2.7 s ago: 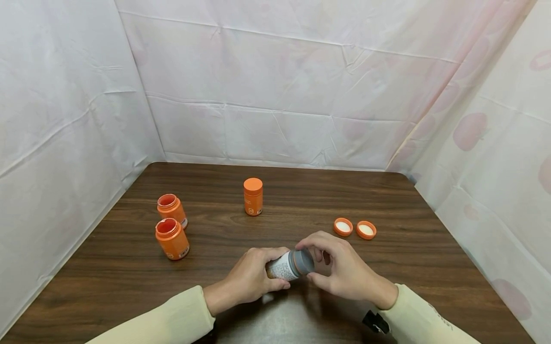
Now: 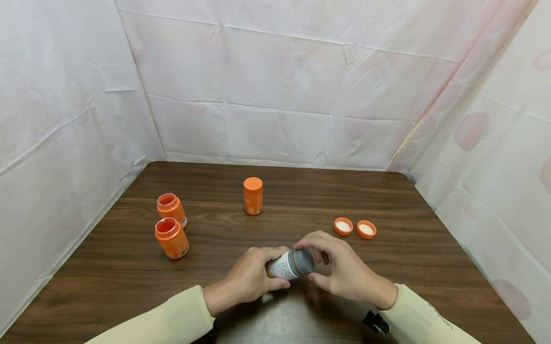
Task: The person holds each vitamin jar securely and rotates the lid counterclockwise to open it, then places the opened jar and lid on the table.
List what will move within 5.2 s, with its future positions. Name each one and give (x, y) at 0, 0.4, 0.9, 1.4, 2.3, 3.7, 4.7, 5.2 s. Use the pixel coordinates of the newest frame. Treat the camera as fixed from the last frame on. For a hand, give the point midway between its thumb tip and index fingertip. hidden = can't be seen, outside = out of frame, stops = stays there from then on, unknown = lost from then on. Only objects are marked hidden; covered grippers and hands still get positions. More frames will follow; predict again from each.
gray lid with orange rim: (303, 261) (303, 259) (303, 257) (303, 259) (307, 260) (317, 260) (321, 259) (326, 257)
right hand: (301, 264) (297, 261) (299, 257) (298, 261) (303, 264) (314, 265) (320, 263) (327, 263)

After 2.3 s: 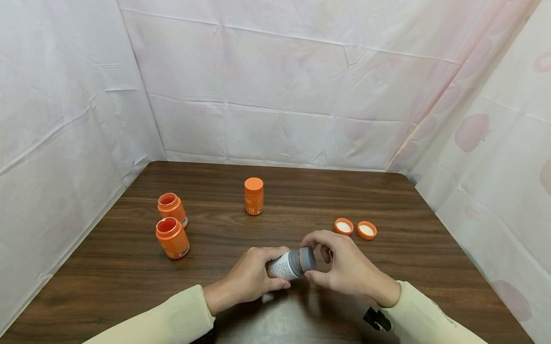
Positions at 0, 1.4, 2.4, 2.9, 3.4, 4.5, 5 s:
gray vitamin jar: (282, 267) (284, 264) (283, 263) (281, 262) (277, 261) (275, 259) (271, 257)
gray lid with orange rim: (307, 260) (317, 260) (322, 259) (327, 258) (334, 252) (351, 248) (362, 247)
left hand: (292, 277) (291, 275) (290, 271) (288, 271) (283, 267) (281, 265) (277, 263)
right hand: (303, 264) (315, 266) (321, 263) (327, 263) (336, 257) (354, 251) (365, 251)

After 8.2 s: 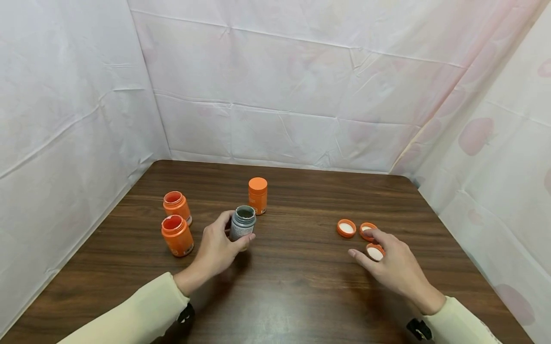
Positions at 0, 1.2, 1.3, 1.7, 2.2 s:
gray vitamin jar: (243, 224) (229, 205) (228, 204) (222, 202) (218, 203)
left hand: (245, 226) (229, 205) (227, 205) (220, 202) (217, 203)
right hand: (356, 245) (333, 263) stops

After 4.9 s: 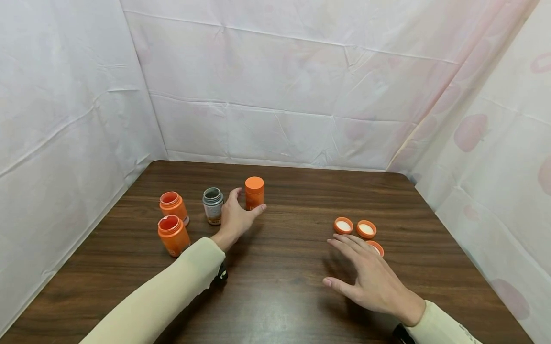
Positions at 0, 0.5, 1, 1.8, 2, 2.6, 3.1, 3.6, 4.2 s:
orange vitamin jar with orange lid: (255, 195) (254, 195) (254, 195) (256, 197) (256, 200) (255, 207) (257, 214) (261, 219) (266, 229)
left hand: (250, 197) (251, 195) (253, 192) (257, 194) (257, 196) (257, 203) (259, 211) (263, 217) (268, 228)

